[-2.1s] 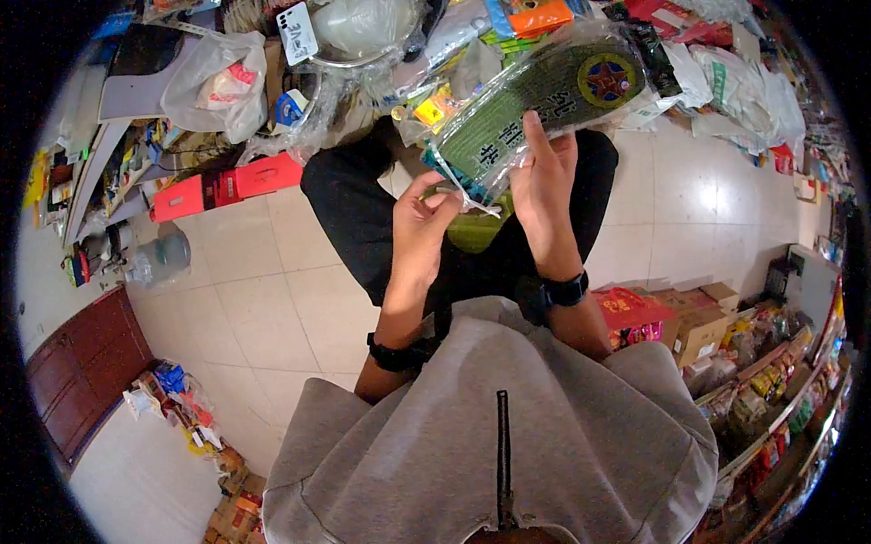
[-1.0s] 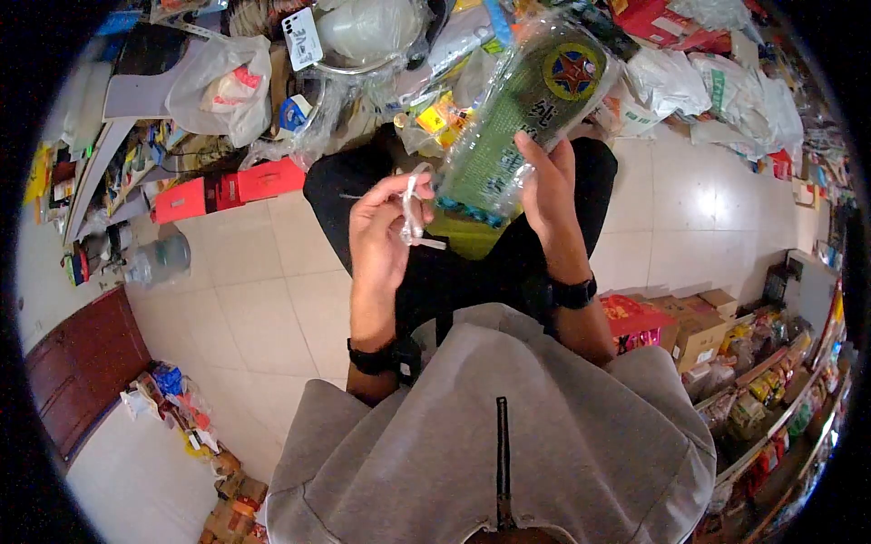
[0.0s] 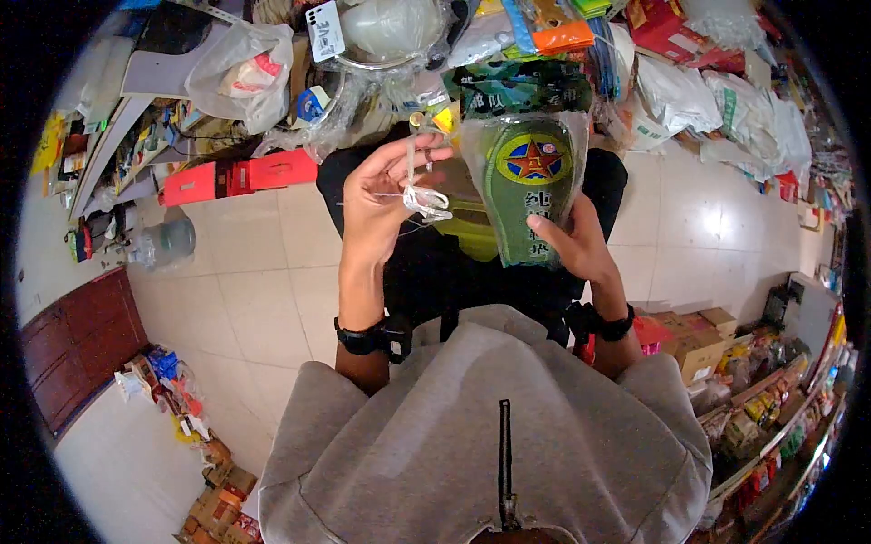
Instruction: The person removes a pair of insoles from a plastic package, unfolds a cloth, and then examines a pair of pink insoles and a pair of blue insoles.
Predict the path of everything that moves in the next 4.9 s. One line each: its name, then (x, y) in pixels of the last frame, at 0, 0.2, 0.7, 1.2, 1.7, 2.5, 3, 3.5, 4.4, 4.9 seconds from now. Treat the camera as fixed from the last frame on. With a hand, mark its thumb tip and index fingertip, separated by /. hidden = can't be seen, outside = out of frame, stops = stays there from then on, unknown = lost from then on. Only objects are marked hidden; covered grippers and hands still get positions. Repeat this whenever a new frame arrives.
green insoles in clear plastic packaging: (525, 166) (506, 173) (496, 192) (484, 206) (478, 234) (467, 270) (476, 276) (477, 274) (476, 267) (458, 186)
white knotted string loop: (422, 197) (425, 193) (433, 195) (450, 198) (458, 230) (452, 274) (462, 266) (463, 266) (460, 270) (441, 173)
left hand: (437, 186)/(424, 134) (432, 187)/(414, 139) (445, 186)/(421, 132) (462, 196)/(433, 150) (449, 225)/(437, 177) (440, 270)/(443, 223) (452, 255)/(470, 214) (450, 255)/(466, 220) (460, 253)/(463, 227) (449, 149)/(422, 100)
right hand: (531, 219)/(530, 179) (527, 225)/(519, 187) (515, 242)/(510, 206) (502, 258)/(491, 221) (511, 269)/(495, 227) (507, 295)/(493, 258) (485, 247)/(473, 233) (485, 259)/(476, 244) (498, 277)/(500, 258) (509, 250)/(500, 216)

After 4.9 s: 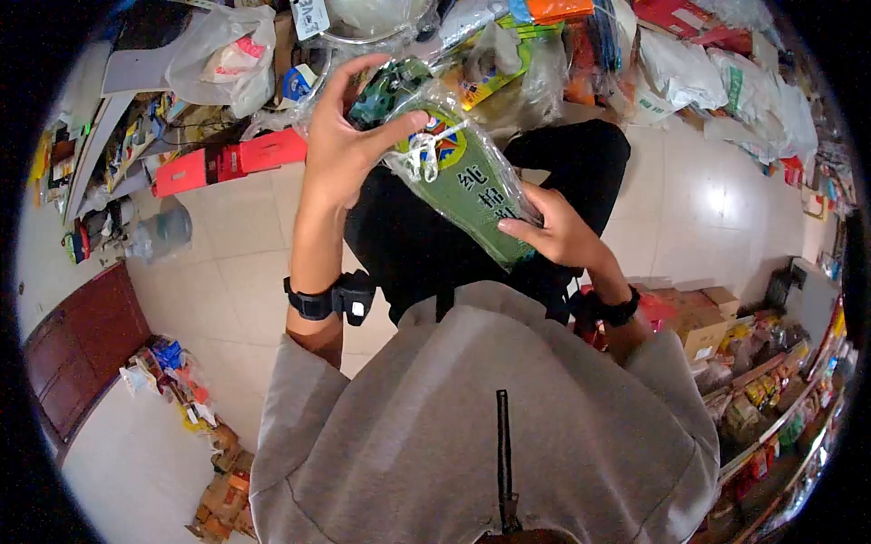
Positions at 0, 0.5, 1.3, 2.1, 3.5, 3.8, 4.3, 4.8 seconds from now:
green insoles in clear plastic packaging: (446, 160) (464, 131) (452, 140) (432, 132) (425, 133) (429, 136) (437, 151) (429, 125)
white knotted string loop: (426, 147) (449, 101) (428, 108) (400, 116) (413, 129) (402, 128) (407, 128) (411, 129)
left hand: (434, 120)/(403, 70) (434, 131)/(431, 113) (375, 115)/(371, 106) (397, 133)/(378, 119) (423, 135)/(407, 134) (407, 131)/(393, 131) (421, 147)/(413, 140) (424, 143)/(415, 133)
right hand: (504, 228)/(494, 191) (496, 198)/(494, 174) (490, 215)/(480, 190) (482, 203)/(488, 177) (502, 192)/(491, 159) (498, 188)/(488, 158) (495, 184)/(484, 160) (498, 177)/(489, 150)

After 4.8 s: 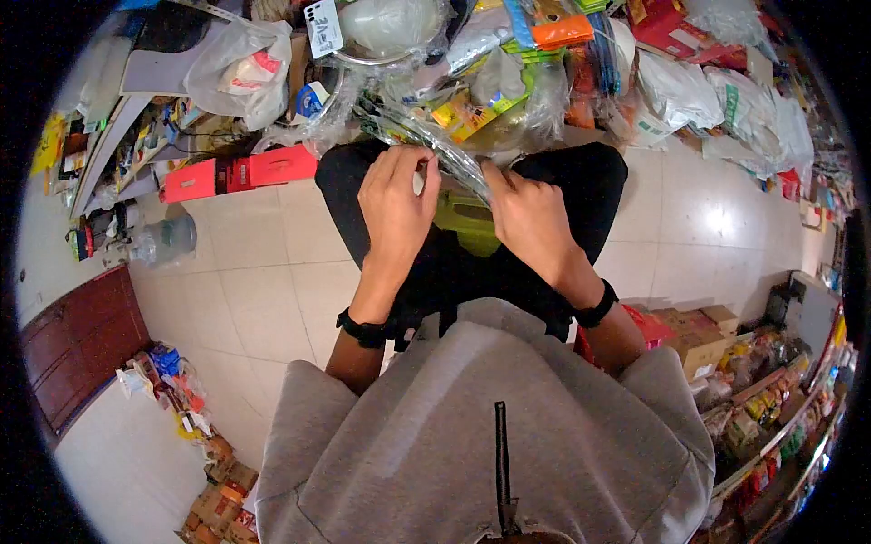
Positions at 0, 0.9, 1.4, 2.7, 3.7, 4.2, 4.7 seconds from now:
green insoles in clear plastic packaging: (438, 147) (439, 170) (444, 171) (448, 141) (413, 159) (428, 183) (438, 189)
white knotted string loop: (422, 150) hidden hidden (445, 148) (435, 170) (430, 181) (444, 193)
left hand: (433, 163)/(425, 154) (420, 153)/(411, 151) (429, 160)/(422, 161) (405, 140)/(391, 124) (411, 152)/(416, 135) (420, 166)/(432, 147) (431, 169)/(440, 155)
right hand: (501, 197)/(493, 171) (484, 197)/(478, 174) (491, 197)/(480, 174) (484, 198)/(482, 191) (457, 217)/(458, 199) (465, 171)/(466, 158) (485, 206)/(490, 192)

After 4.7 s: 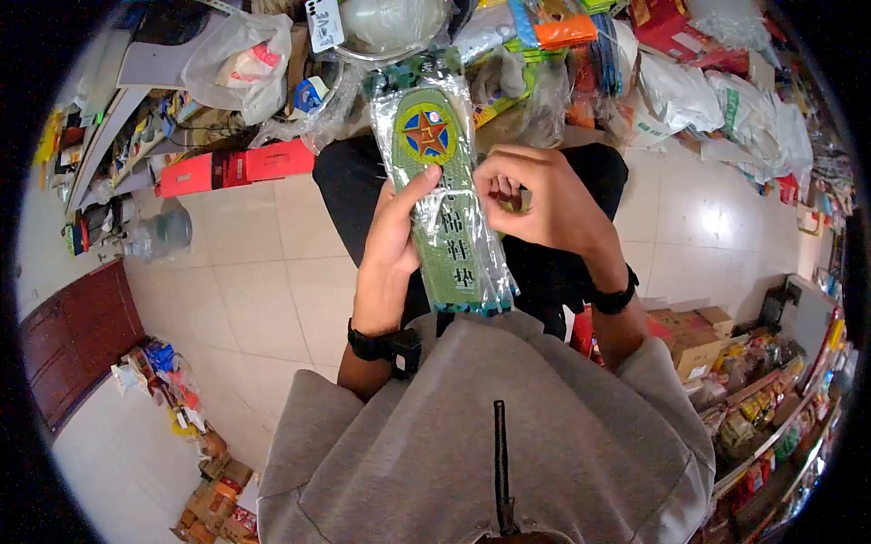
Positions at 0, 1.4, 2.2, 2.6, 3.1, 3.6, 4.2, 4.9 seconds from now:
green insoles in clear plastic packaging: (441, 186) (500, 203) (474, 185) (606, 155) (580, 72) (583, 73) (583, 73) hidden
white knotted string loop: (446, 190) (495, 208) (477, 199) (604, 172) hidden hidden hidden hidden
grey cloth: (495, 75) (495, 75) (495, 75) (495, 75) (495, 75) (504, 72) (483, 165) (500, 135)
left hand: (434, 166)/(443, 152) (473, 212)/(467, 208) (459, 185)/(450, 176) (513, 185)/(506, 196) (495, 154)/(492, 147) (503, 64)/(492, 46) (482, 127)/(488, 110) (410, 143)/(438, 135)
right hand: (489, 204)/(494, 190) (517, 185)/(504, 174) (513, 211)/(511, 202) (612, 203)/(623, 190) (581, 82)/(590, 75) (559, 119)/(561, 107) (512, 147)/(516, 124) (507, 112)/(512, 97)

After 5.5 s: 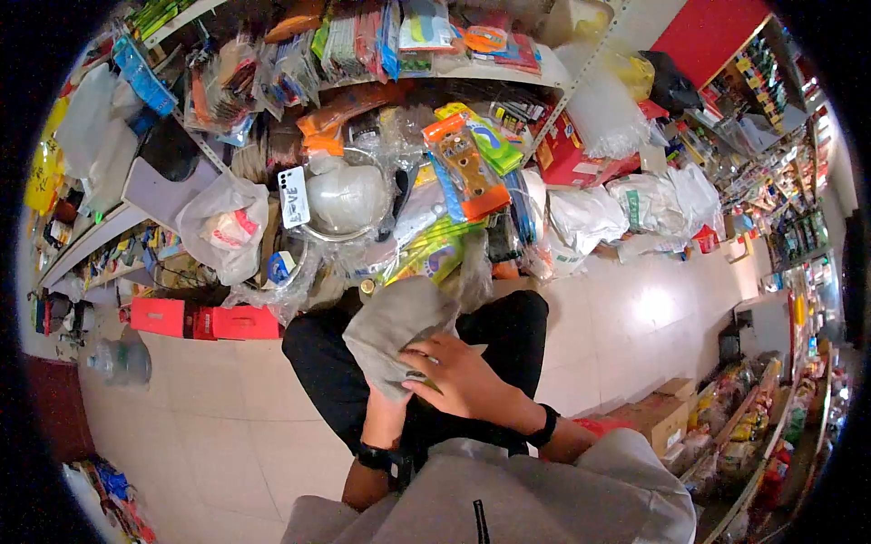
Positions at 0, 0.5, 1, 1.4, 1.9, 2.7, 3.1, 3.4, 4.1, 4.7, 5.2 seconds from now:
grey cloth: (397, 330) (398, 329) (403, 342) (411, 352) (434, 327) (404, 351) (404, 338) (419, 340) (412, 335) (400, 304) (415, 305)
left hand: (384, 323)/(400, 303) (406, 330)/(390, 296) (418, 336)/(405, 307) (382, 332)/(403, 313) (377, 338)/(404, 332) (390, 352)/(389, 312) (396, 361)/(387, 308) (409, 367)/(393, 307) (385, 372)/(377, 309) (340, 355)/(351, 293) (323, 291)/(328, 313)
right hand: (413, 385)/(405, 354) (463, 323)/(471, 296) (451, 328)/(438, 306) (453, 328)/(446, 310) (473, 279)/(475, 265) (433, 368)/(426, 328) (414, 359)/(419, 332) (445, 321)/(449, 317) (455, 303)/(448, 284) (481, 294)/(479, 269) (495, 278)/(497, 278)

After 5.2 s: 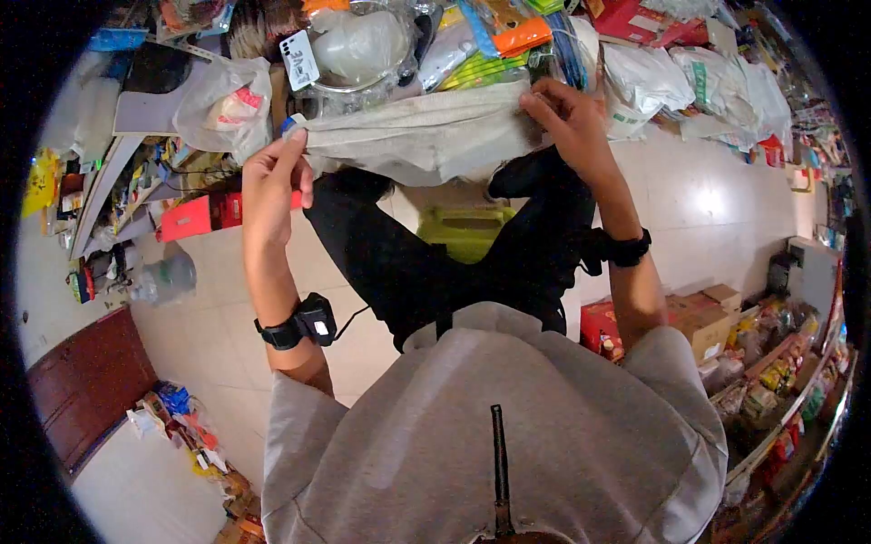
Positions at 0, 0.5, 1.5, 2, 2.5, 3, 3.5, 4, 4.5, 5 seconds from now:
grey cloth: (419, 136) (418, 145) (427, 146) (436, 145) (440, 147) (435, 150) (435, 139) (464, 145) (404, 170) (317, 176)
left hand: (299, 133)/(309, 158) (315, 130)/(316, 131) (298, 165)/(301, 141) (299, 181)/(314, 170) (324, 178)/(309, 179) (317, 168)/(305, 178) (310, 155)/(309, 149) (449, 143)/(438, 111) (367, 162)/(371, 144) (256, 172)/(252, 153)
right hand: (520, 99)/(527, 103) (513, 140)/(510, 116) (535, 131)/(545, 114) (539, 126)/(540, 116) (551, 112)/(553, 108) (554, 110)/(555, 107) (546, 108)/(547, 98) (467, 138)/(468, 112) (469, 179)/(467, 147) (434, 195)/(440, 177)

